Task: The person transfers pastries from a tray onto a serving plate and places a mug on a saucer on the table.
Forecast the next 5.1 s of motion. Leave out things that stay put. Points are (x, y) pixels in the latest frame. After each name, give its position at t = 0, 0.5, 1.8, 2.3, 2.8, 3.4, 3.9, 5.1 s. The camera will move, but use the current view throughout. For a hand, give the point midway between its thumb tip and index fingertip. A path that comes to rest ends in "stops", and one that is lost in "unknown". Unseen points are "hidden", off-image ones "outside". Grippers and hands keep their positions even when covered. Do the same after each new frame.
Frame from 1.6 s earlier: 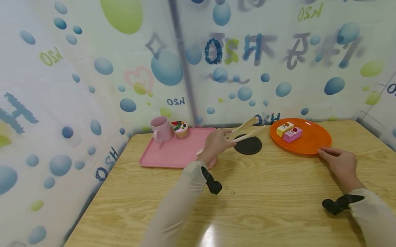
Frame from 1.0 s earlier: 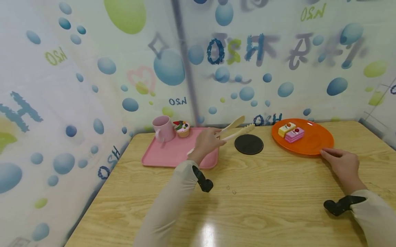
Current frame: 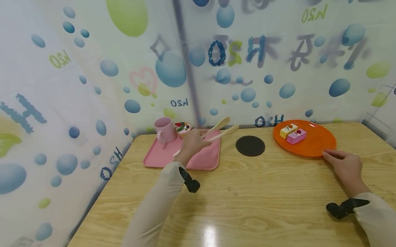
cream serving tongs: (208, 137) (201, 138) (187, 144) (181, 146) (178, 147) (174, 150) (170, 151) (159, 154)
left hand: (208, 137) (201, 138) (186, 145) (181, 147) (177, 148) (173, 151) (168, 151) (158, 156)

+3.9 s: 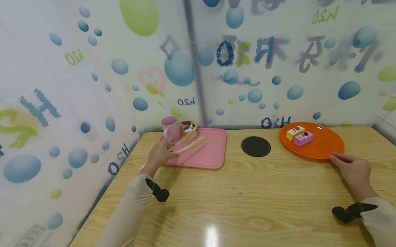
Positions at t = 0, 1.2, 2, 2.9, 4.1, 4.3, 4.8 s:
cream serving tongs: (176, 149) (166, 152) (166, 151) (173, 150) (178, 149) stops
left hand: (174, 149) (164, 153) (163, 152) (169, 151) (176, 151) stops

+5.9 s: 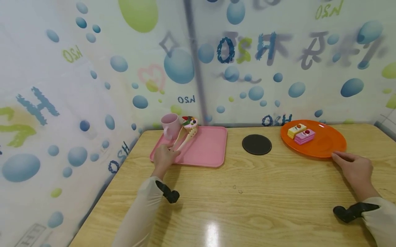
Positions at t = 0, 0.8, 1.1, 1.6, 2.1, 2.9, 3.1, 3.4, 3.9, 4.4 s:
cream serving tongs: (177, 147) (181, 146) (183, 146) (187, 146) (190, 147) (198, 147) (201, 146) (205, 146) (211, 147) (217, 147)
fruit-topped cupcake: (191, 125) (198, 124) (200, 124) (203, 124) (207, 124) (217, 123) (220, 123) (226, 123) (233, 124) (239, 124)
left hand: (173, 148) (178, 148) (181, 148) (184, 148) (188, 149) (196, 148) (199, 148) (203, 148) (209, 150) (214, 150)

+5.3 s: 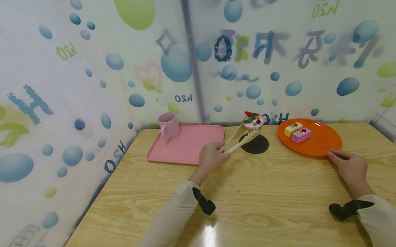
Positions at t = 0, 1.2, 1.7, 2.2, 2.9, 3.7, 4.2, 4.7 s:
cream serving tongs: (228, 148) (245, 149) (252, 151) (260, 152) (271, 154) (279, 154) (282, 154) (285, 152)
fruit-topped cupcake: (253, 123) (272, 126) (281, 128) (290, 130) (303, 133) (313, 136) (315, 137) (319, 137)
left hand: (224, 149) (240, 152) (248, 153) (256, 155) (268, 156) (276, 157) (279, 157) (282, 155)

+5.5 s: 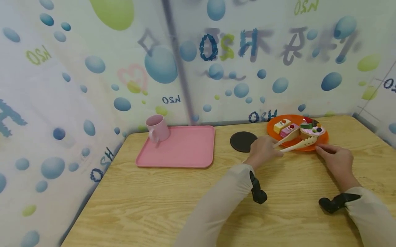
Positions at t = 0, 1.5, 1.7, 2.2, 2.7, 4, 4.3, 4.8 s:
cream serving tongs: (282, 146) (280, 143) (278, 141) (275, 140) (271, 140) (255, 141) (248, 142) (238, 143)
left hand: (278, 149) (275, 148) (274, 146) (272, 145) (268, 145) (252, 144) (246, 145) (237, 145)

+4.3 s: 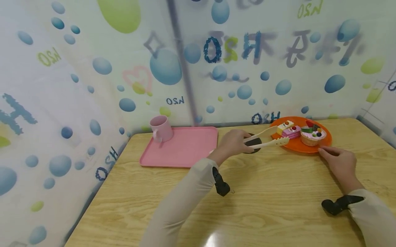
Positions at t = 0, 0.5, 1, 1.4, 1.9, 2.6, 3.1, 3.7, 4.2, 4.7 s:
cream serving tongs: (251, 143) (241, 143) (233, 143) (228, 143) (219, 144) (202, 148) (195, 148) (183, 151) (173, 155) (166, 157)
left hand: (249, 145) (240, 146) (233, 144) (229, 144) (219, 146) (203, 149) (195, 150) (183, 154) (174, 158) (166, 158)

